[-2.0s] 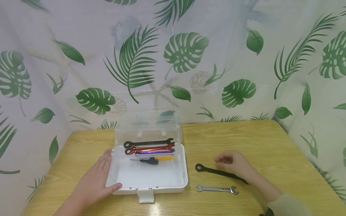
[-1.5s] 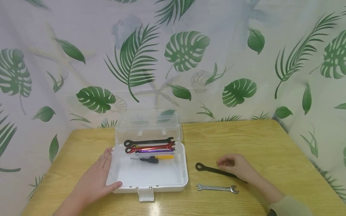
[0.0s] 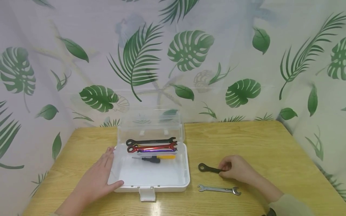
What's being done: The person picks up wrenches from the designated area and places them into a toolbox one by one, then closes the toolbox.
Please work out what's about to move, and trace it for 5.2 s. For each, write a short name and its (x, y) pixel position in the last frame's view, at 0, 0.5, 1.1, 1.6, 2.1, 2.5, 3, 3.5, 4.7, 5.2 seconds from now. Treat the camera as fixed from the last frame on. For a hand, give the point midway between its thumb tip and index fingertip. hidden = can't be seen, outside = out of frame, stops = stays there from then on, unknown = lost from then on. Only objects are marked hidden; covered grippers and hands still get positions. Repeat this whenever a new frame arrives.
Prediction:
black ratchet wrench: (223, 172) (223, 170) (223, 161) (218, 149) (208, 143) (197, 140) (184, 135) (168, 139) (152, 143) (151, 143)
right hand: (220, 167) (220, 166) (221, 157) (216, 147) (208, 141) (199, 138) (186, 134) (172, 136) (157, 140) (156, 140)

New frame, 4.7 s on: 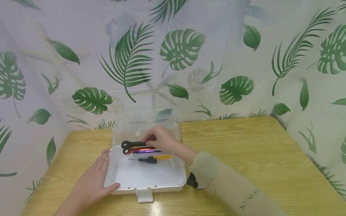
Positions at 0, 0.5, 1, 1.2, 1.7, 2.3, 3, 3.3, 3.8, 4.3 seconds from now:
right hand: (152, 140) (152, 140) (152, 141) (152, 140) (154, 138) (163, 137) (179, 141) (188, 141) (204, 146) (213, 150)

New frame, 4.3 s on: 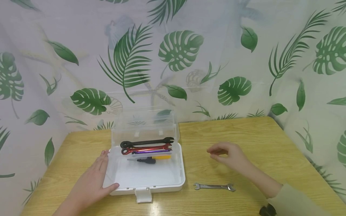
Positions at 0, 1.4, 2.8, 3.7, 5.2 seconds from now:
silver open-end wrench: (215, 187) (215, 187) (215, 187) (211, 179) (186, 149)
right hand: (211, 150) (211, 174) (213, 183) (210, 174) (189, 146)

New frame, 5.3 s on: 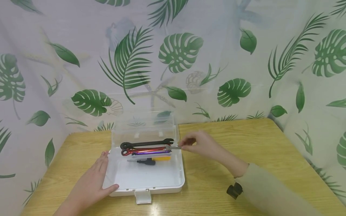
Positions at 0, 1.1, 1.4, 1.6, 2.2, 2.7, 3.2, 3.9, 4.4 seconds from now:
silver open-end wrench: (184, 148) (153, 143) (148, 146) stops
left hand: (125, 164) (125, 165) (125, 164) (125, 164) (125, 164) (125, 164) (125, 164) (123, 153) (122, 138)
right hand: (186, 145) (158, 141) (153, 143) (152, 144) (151, 143) (151, 142) (153, 141) (163, 131) (174, 122)

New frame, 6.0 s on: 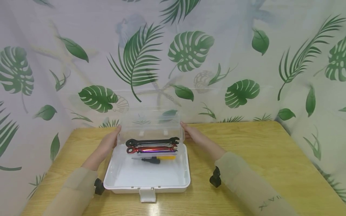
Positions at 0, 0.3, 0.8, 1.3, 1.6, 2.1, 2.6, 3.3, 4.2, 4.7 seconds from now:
clear toolbox lid with white handle: (150, 124) (150, 124) (150, 124) (150, 124) (149, 123) (147, 119) (147, 118) (145, 126) (144, 146) (145, 152)
left hand: (129, 127) (129, 127) (130, 128) (129, 127) (129, 126) (129, 124) (125, 125) (122, 131) (121, 141) (122, 147)
right hand: (185, 124) (186, 124) (184, 125) (184, 124) (184, 124) (184, 121) (185, 118) (183, 123) (182, 135) (184, 143)

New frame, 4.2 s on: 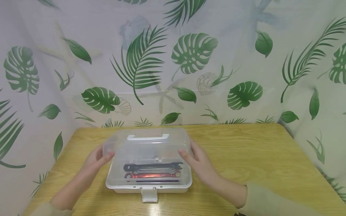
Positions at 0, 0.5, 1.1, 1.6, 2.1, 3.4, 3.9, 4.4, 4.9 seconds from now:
clear toolbox lid with white handle: (147, 149) (148, 154) (148, 161) stops
left hand: (123, 144) (124, 149) (126, 158) (127, 161) (127, 162) (143, 172) (149, 177) (150, 175) (151, 174)
right hand: (186, 137) (187, 146) (187, 155) (187, 159) (188, 161) (173, 174) (166, 178) (161, 176) (160, 175)

